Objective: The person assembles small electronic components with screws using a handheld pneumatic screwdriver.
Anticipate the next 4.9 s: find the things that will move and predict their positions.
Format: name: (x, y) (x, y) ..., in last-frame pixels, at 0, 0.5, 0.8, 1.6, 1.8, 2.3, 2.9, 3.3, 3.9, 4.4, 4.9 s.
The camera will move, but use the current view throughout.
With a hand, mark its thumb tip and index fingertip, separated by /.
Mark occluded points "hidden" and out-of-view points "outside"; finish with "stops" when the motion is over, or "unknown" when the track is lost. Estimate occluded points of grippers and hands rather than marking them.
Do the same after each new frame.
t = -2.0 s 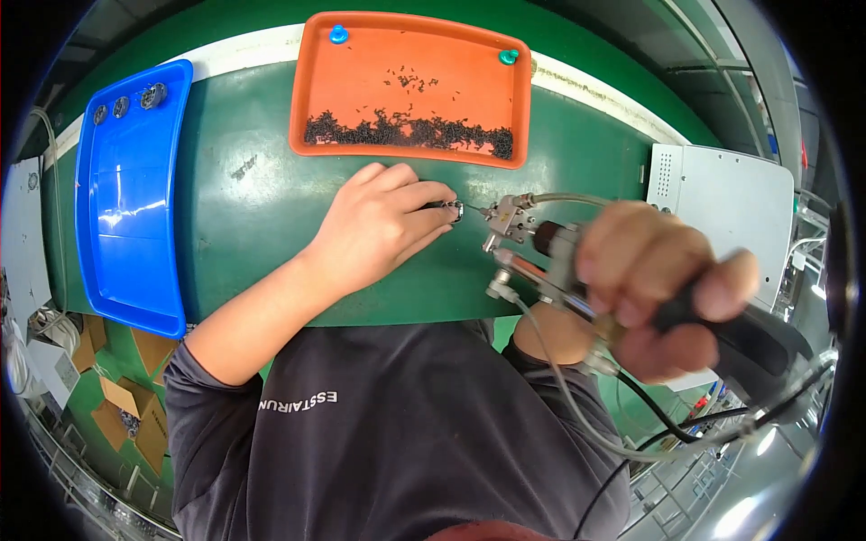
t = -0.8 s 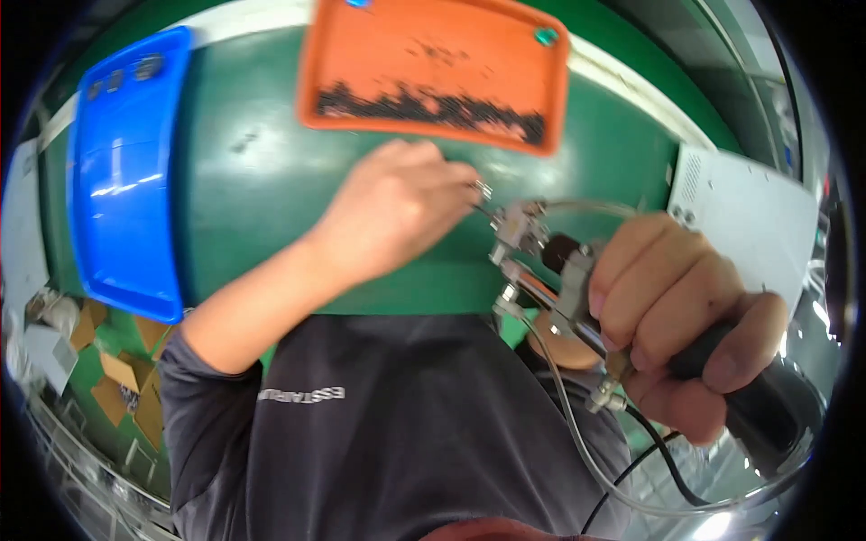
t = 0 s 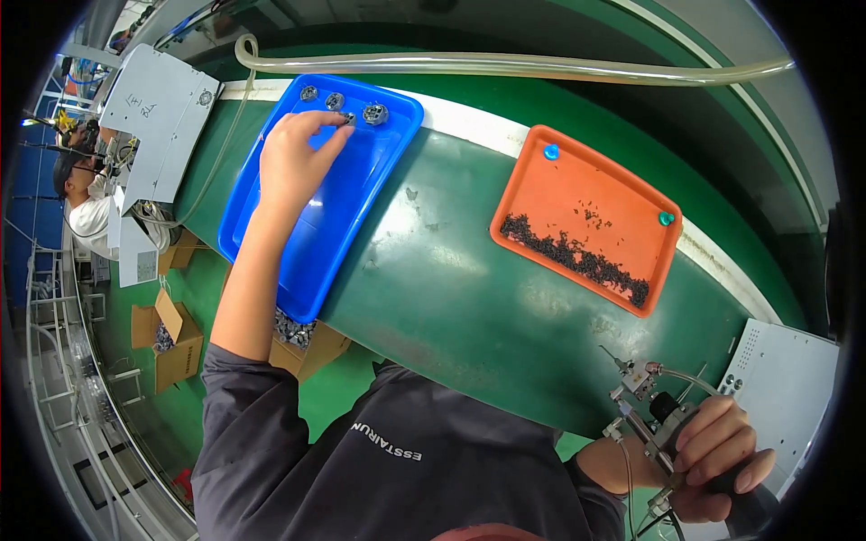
handheld pneumatic screwdriver: (681, 436) (679, 415) (684, 399) (689, 403) (686, 412) (667, 401) (668, 420) (667, 442) (681, 433) (686, 457) (688, 471)
small round black-and-silver component: hidden hidden (277, 58) (571, 328) (575, 331) (580, 330) (585, 334) (578, 323) (583, 347) hidden hidden
left hand: (352, 131)/(345, 124) (291, 64)/(297, 54) (282, 62)/(287, 47) (563, 344)/(571, 319) (563, 344)/(573, 324) (564, 341)/(575, 331) (566, 349)/(579, 336) (571, 348)/(587, 336) (572, 348)/(583, 335) (582, 351)/(595, 343) (576, 352)/(590, 347)
right hand: (709, 522)/(739, 477) (720, 509)/(747, 464) (721, 502)/(753, 454) (724, 505)/(754, 448) (717, 516)/(747, 463) (683, 526)/(723, 469) outside/(719, 497) outside/(714, 524) outside/(723, 495) outside/(729, 537) unknown

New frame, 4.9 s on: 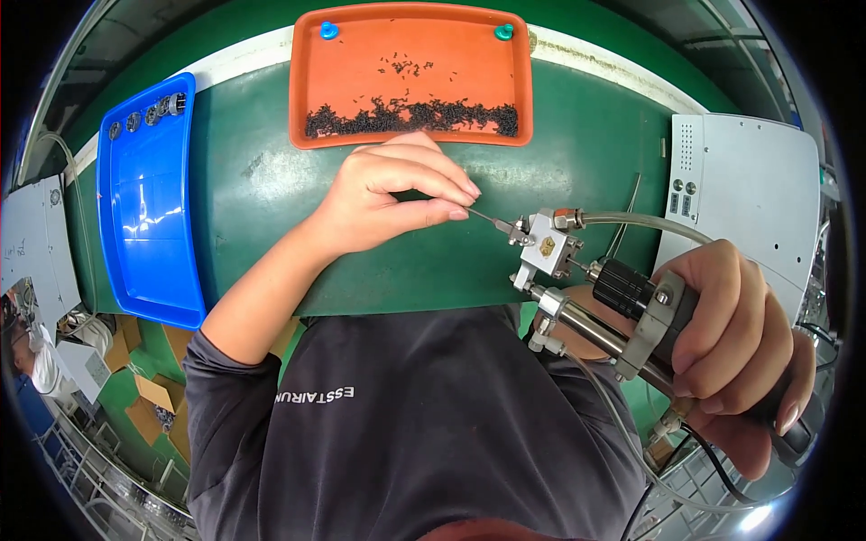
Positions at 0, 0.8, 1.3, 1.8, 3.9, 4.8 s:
handheld pneumatic screwdriver: (658, 321) (673, 305) hidden hidden (565, 235) (614, 249)
small round black-and-silver component: hidden (462, 213) (456, 209) (455, 206) (462, 195) (465, 192)
right hand: (733, 482)/(764, 429) (738, 470)/(771, 411) unknown

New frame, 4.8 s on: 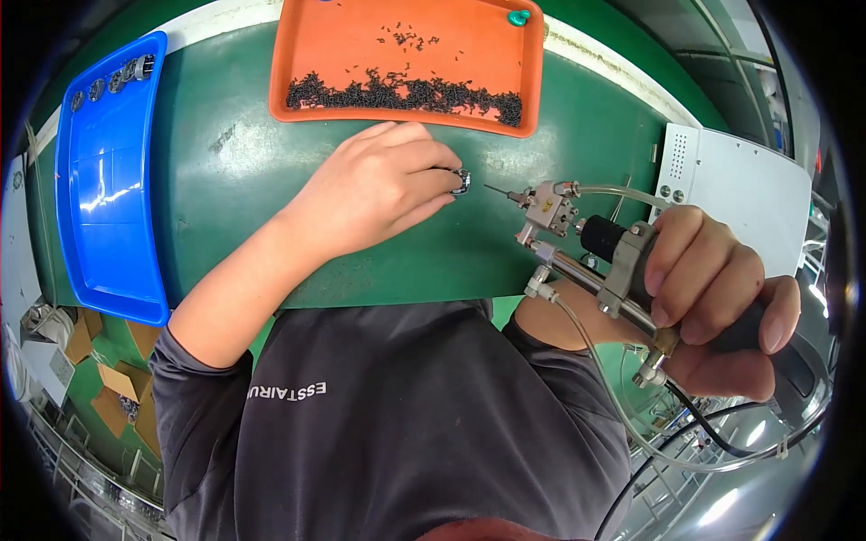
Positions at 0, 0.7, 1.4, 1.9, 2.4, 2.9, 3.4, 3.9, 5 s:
handheld pneumatic screwdriver: (635, 265) (666, 308) (659, 270) (623, 298) (659, 295) (655, 274) (627, 288) (667, 322) (710, 311)
left hand: (437, 197)/(447, 180) (411, 137)/(424, 118) (442, 199)/(451, 182) (471, 233)/(484, 201) (427, 182)/(429, 165) (436, 199)/(446, 180) (467, 223)/(480, 195) (451, 210)/(458, 194) (451, 119)/(455, 114)
right hand: (748, 415)/(767, 347) (727, 461)/(767, 402) (765, 406)/(787, 337) (706, 479)/(750, 416) (732, 464)/(765, 393) (756, 426)/(785, 353) (734, 464)/(764, 393) (757, 468)/(779, 420) (774, 441)/(797, 392)

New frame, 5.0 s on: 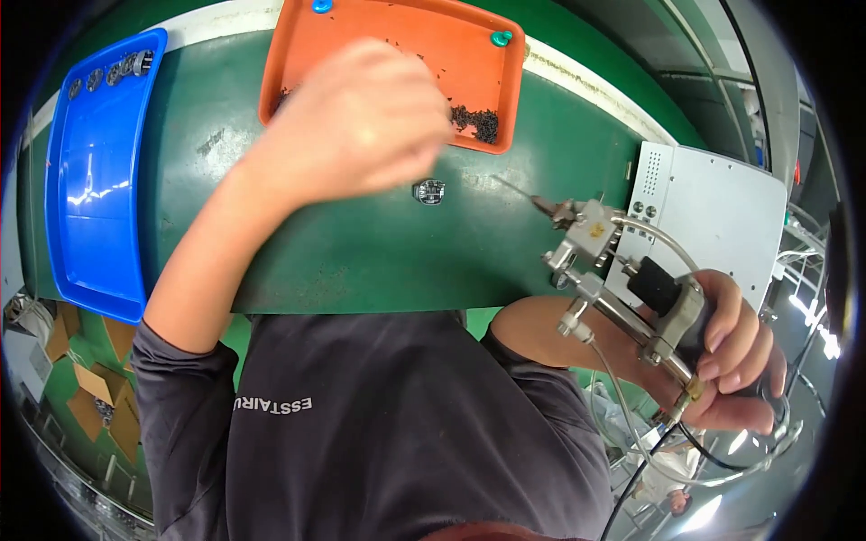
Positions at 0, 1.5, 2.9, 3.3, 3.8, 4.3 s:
handheld pneumatic screwdriver: (679, 315) (571, 269) (554, 275) (529, 262) (613, 323) (606, 285)
small round black-and-silver component: (429, 192) (437, 192) (436, 193) (420, 188) (188, 79) (78, 125)
left hand: (428, 134)/(432, 129) (413, 206)/(426, 188) (411, 209)/(425, 192) (396, 211)/(407, 196) (182, 106)/(181, 97) unknown
right hand: (754, 436)/(774, 387) (699, 453)/(716, 361) (663, 457)/(691, 370) (661, 468)/(677, 380) (697, 421)/(733, 361) (691, 398)/(712, 328)

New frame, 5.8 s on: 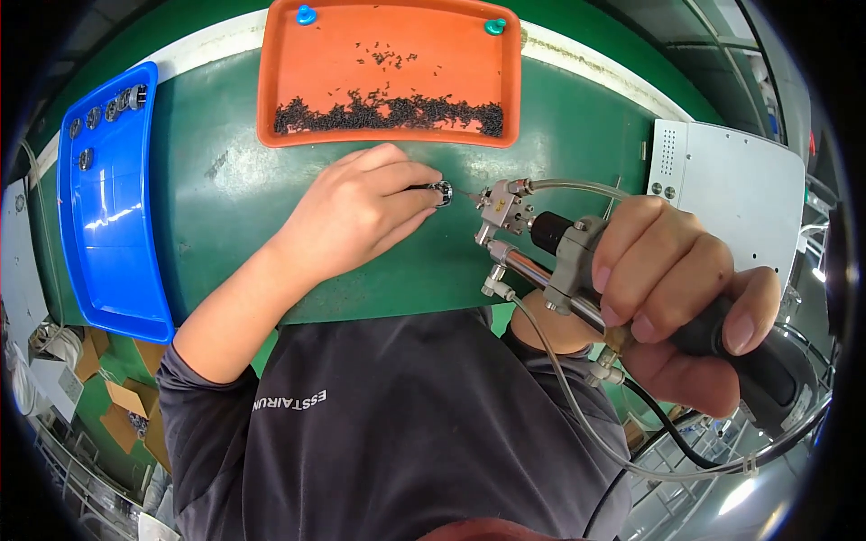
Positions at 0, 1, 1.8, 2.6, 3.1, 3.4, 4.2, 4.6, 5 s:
handheld pneumatic screwdriver: (585, 266) (615, 280) (589, 294) (617, 272) (558, 271) (554, 275) (525, 306) (616, 315) (613, 301)
small round black-and-silver component: (441, 193) (440, 198) (436, 193) (442, 194) (444, 194) (444, 195) (450, 193) (160, 114) (111, 168)
left hand: (424, 211)/(432, 195) (423, 215)/(428, 200) (422, 218)/(426, 200) (425, 212)/(434, 193) (426, 213)/(433, 192) (427, 212)/(433, 193) (432, 216)/(436, 201) (168, 144)/(161, 137) (72, 99)/(73, 87)
right hand: (707, 436)/(741, 348) (743, 429)/(780, 353) (707, 460)/(741, 393) (739, 429)/(768, 353) (674, 480)/(690, 391) (667, 484)/(684, 393) (647, 425)/(658, 327) (709, 430)/(748, 358) (695, 417)/(726, 344)

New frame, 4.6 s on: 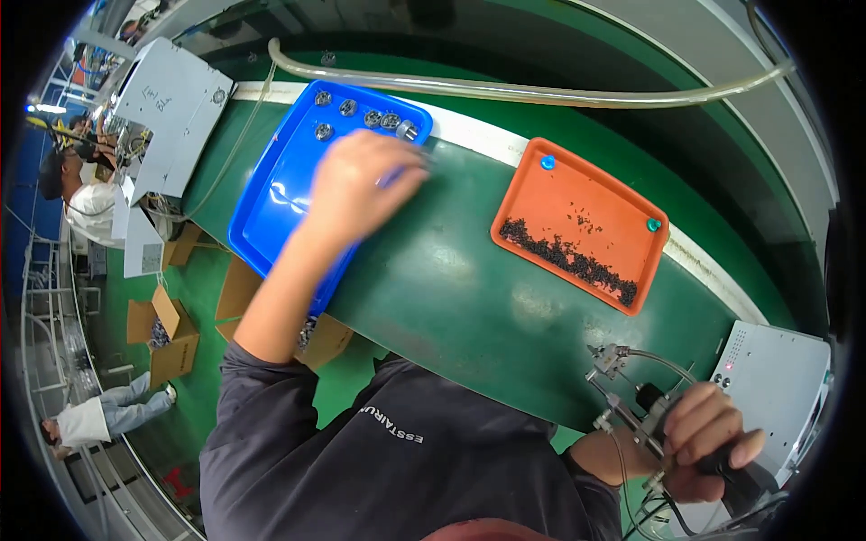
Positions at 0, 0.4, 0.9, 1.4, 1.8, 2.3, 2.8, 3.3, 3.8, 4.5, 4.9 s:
handheld pneumatic screwdriver: (663, 419) (665, 406) (677, 403) (673, 401) (658, 426) (673, 397) (673, 407) (656, 421) (678, 405) (683, 420) (685, 421)
small round black-and-silver component: (425, 161) (347, 160) stops
small round black-and-silver component: hidden hidden (351, 46) (577, 331) stops
left hand: (419, 186)/(416, 178) (320, 71)/(323, 62) (349, 50)/(343, 43) (564, 344)/(572, 334) (573, 371)/(591, 358) (554, 342)/(565, 331) (562, 339)/(571, 330) (572, 358)/(586, 346) (565, 331)/(573, 320) (564, 332)/(575, 322) (559, 342)/(574, 332)
right hand: (701, 508)/(735, 455) (694, 491)/(722, 446) (705, 488)/(733, 439) (725, 493)/(745, 442) (692, 539)/(724, 486) (716, 499)/(735, 443) (717, 514)/(747, 450) (692, 532)/(723, 477) (717, 514)/(743, 451) (715, 533)/(744, 471) (724, 525)/(740, 467)

